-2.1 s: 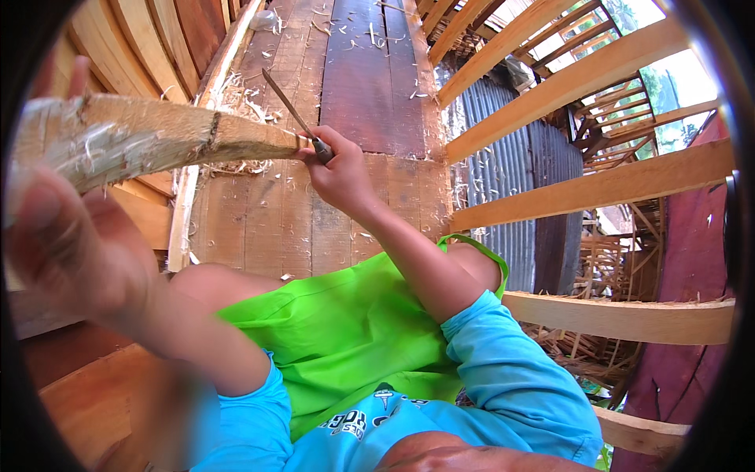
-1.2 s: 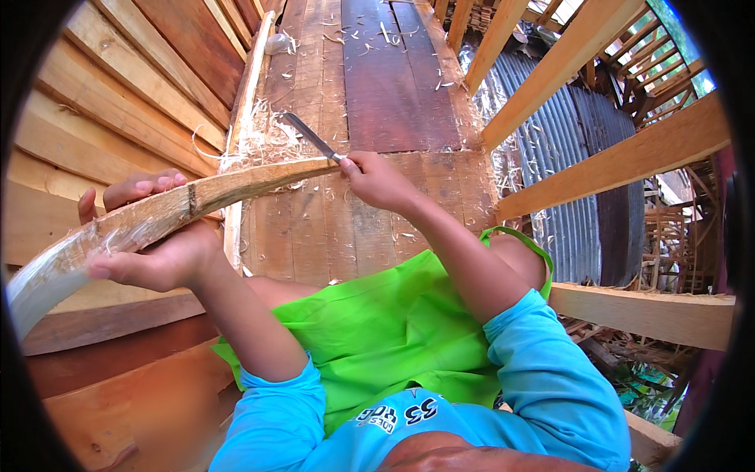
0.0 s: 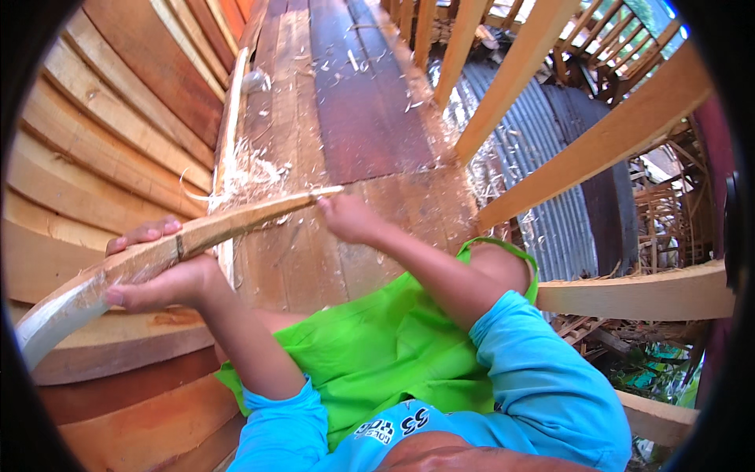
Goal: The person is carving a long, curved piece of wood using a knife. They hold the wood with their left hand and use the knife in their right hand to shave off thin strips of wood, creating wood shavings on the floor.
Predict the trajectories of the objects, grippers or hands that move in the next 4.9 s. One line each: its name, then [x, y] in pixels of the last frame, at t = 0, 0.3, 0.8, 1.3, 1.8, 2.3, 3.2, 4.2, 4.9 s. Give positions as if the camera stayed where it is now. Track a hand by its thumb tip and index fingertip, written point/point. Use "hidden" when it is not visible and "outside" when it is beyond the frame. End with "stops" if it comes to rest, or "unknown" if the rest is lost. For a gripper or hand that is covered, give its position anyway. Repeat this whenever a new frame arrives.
long curved piece of wood: [172, 249] [176, 245] [169, 249] [161, 237] [165, 247] [172, 243] [169, 237] [164, 244] [163, 236]
carving knife: [314, 198] [305, 201] [305, 201] [298, 201] [292, 203] [321, 195] [322, 187] [301, 200] [323, 188]
left hand: [102, 304]/[125, 238] [108, 302]/[141, 230] [120, 306]/[130, 226] [119, 295]/[149, 213] [119, 293]/[151, 226] [121, 292]/[154, 224] [118, 271]/[151, 225] [120, 271]/[150, 228] [118, 265]/[152, 228]

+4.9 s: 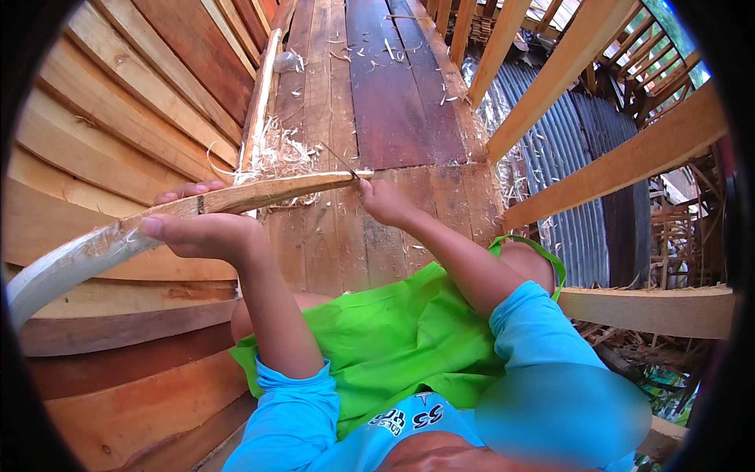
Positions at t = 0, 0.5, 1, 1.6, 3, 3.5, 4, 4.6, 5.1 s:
long curved piece of wood: [191, 206] [189, 212] [200, 172] [194, 195] [196, 194] [192, 197] stops
carving knife: [353, 173] [333, 181] [318, 170] [341, 179] [359, 178] [311, 177] [361, 171] [358, 178] [375, 165]
left hand: [139, 234]/[179, 198] [139, 234]/[179, 202] [164, 170]/[183, 155] [157, 203]/[186, 182] [153, 209]/[192, 181] [152, 212]/[188, 188] [154, 210]/[192, 184] [152, 204]/[178, 184] [149, 215]/[188, 190]
right hand: [357, 182]/[365, 200] [343, 186]/[351, 202] [338, 183]/[342, 190] [345, 185]/[352, 194] [352, 188]/[356, 193] [336, 191]/[343, 198] [369, 180]/[377, 182] [364, 188]/[370, 191] [378, 171]/[384, 173]

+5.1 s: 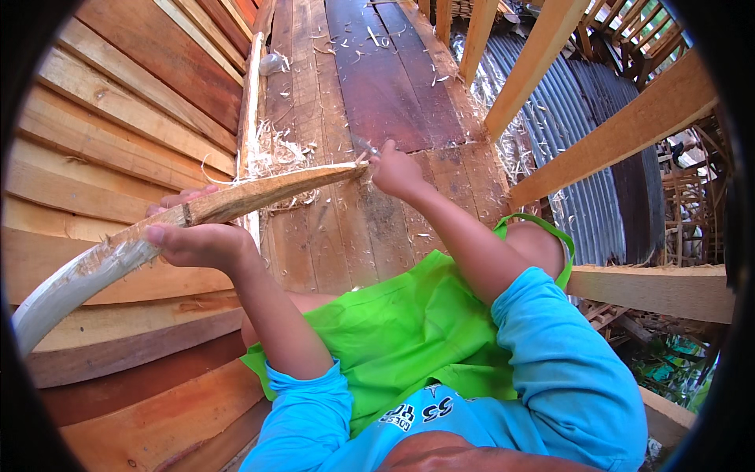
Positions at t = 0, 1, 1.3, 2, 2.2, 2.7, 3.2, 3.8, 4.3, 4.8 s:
long curved piece of wood: [182, 216] [173, 233] [162, 244] [164, 244] [160, 246] [167, 241] [172, 251] [149, 310] [145, 297] [179, 219]
carving knife: [374, 153] [361, 154] [377, 159] [368, 152] [383, 152] [375, 135] [392, 137] [476, 114] [378, 117] [346, 165]
left hand: [141, 239]/[179, 207] [123, 281]/[156, 226] [114, 293]/[146, 236] [115, 292]/[152, 236] [115, 294]/[149, 240] [117, 291]/[151, 236] [122, 309]/[149, 245] [107, 403]/[101, 309] [98, 366]/[111, 281] [139, 244]/[168, 206]
right hand: [378, 159]/[384, 161] [364, 155]/[376, 184] [372, 152]/[390, 171] [374, 147]/[385, 174] [379, 143]/[393, 164] [379, 140]/[389, 162] [393, 131]/[403, 151] [471, 110]/[465, 115] [378, 133]/[382, 132] [357, 168]/[363, 175]

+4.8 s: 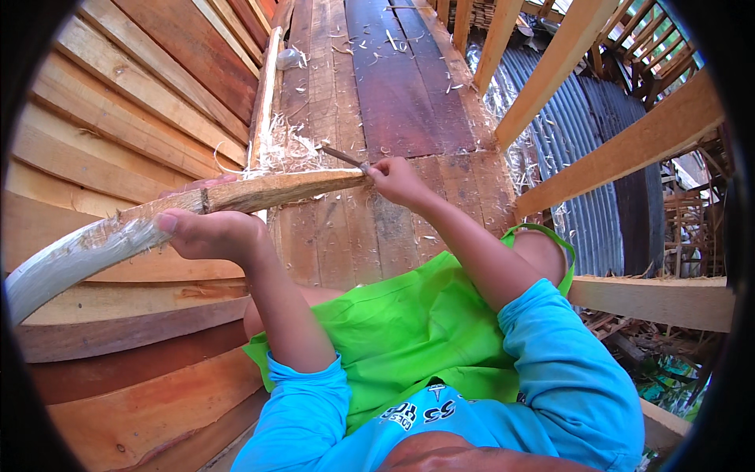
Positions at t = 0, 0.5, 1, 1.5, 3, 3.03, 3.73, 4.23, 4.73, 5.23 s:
long curved piece of wood: [195, 202] [195, 192] [206, 183] [201, 193] [205, 222] [205, 222] [199, 213] stops
carving knife: [357, 164] [339, 173] [396, 178] [360, 177] [343, 170] [342, 168] [314, 175] [296, 180] [328, 168] [308, 174]
left hand: [153, 222]/[183, 189] [168, 171]/[171, 173] [172, 170]/[168, 184] [175, 170]/[169, 183] [184, 210]/[156, 204] [184, 212]/[156, 208] [184, 201]/[164, 206] [191, 199]/[168, 203] stops
right hand: [368, 168]/[374, 175] [350, 177]/[355, 184] [379, 178]/[386, 188] [363, 183]/[365, 186] [360, 177]/[368, 195] [358, 174]/[364, 193] [327, 187]/[340, 196] [329, 186]/[341, 191] [343, 181]/[351, 186] [329, 184]/[341, 190]

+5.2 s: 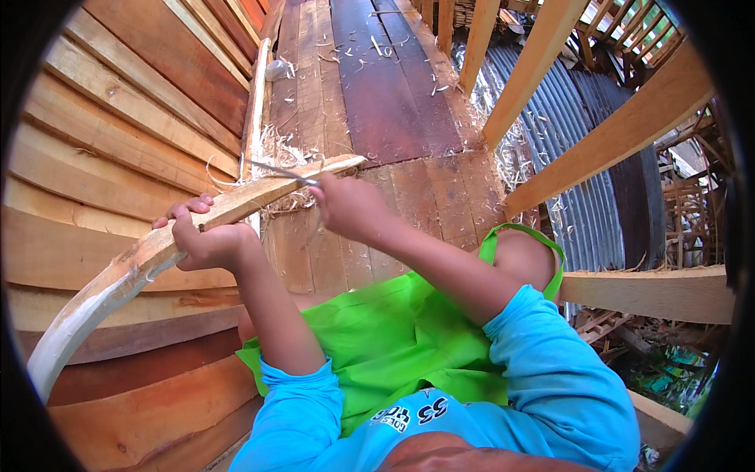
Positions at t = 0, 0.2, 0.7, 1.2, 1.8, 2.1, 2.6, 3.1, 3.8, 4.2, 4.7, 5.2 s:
long curved piece of wood: [196, 221] [203, 213] [194, 220] [190, 225] [190, 228] [191, 226] [196, 219] [196, 212] [197, 209] [185, 187] [188, 207] [189, 199]
carving knife: [301, 178] [365, 164] [328, 174] [344, 167] [323, 173] [337, 170] [347, 168] [362, 166] [363, 164] [352, 160] [327, 176] [382, 174]
left hand: [185, 203]/[163, 209] [189, 197]/[164, 203] [187, 198]/[170, 207] [191, 194]/[184, 201] [179, 198]/[172, 208] [179, 196]/[172, 206] [187, 188]/[176, 202] [191, 193]/[166, 198] [184, 186]/[167, 200] [202, 175]/[177, 173] [161, 183]/[156, 197] [169, 171]/[159, 188]
right hand: [321, 188]/[334, 193] [361, 176]/[370, 185] [337, 183]/[344, 190] [356, 179]/[364, 186] [335, 182]/[345, 190] [341, 177]/[351, 184] [354, 178]/[361, 181] [362, 176]/[370, 182] [363, 175]/[371, 181] [360, 174]/[368, 179] [334, 190]/[343, 193] [366, 186]/[375, 194]

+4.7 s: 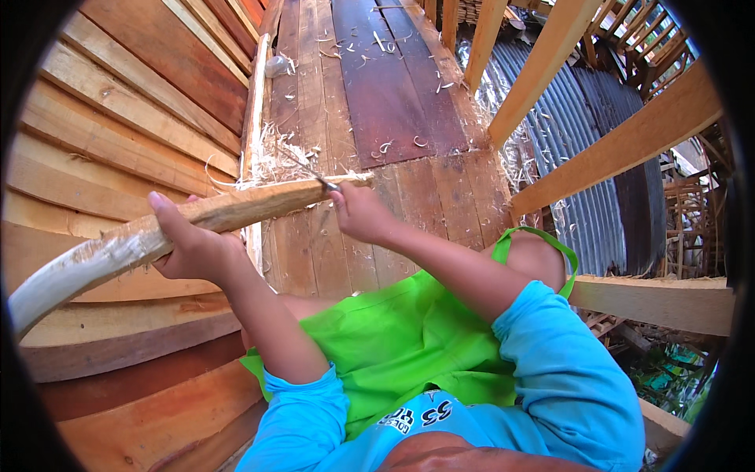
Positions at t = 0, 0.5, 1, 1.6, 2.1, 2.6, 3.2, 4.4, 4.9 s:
long curved piece of wood: [183, 222] [184, 215] [170, 231] [180, 219] [172, 223] [174, 232] [179, 221] [178, 224] [176, 239]
carving knife: [323, 182] [379, 177] [321, 186] [371, 176] [350, 179] [328, 183] [365, 180] [375, 185] [331, 186]
left hand: [154, 200]/[150, 212] [161, 187]/[153, 204] [165, 194]/[150, 208] [178, 182]/[163, 193] [170, 192]/[154, 201] [174, 191]/[156, 200] [176, 183]/[158, 193] [176, 186]/[167, 198] [173, 197]/[175, 211]
right hand: [331, 196]/[340, 198] [364, 190]/[373, 197] [337, 190]/[346, 199] [366, 185]/[375, 193] [348, 186]/[359, 197] [343, 189]/[355, 201] [368, 186]/[378, 194] [370, 190]/[381, 199] [343, 191]/[357, 203]

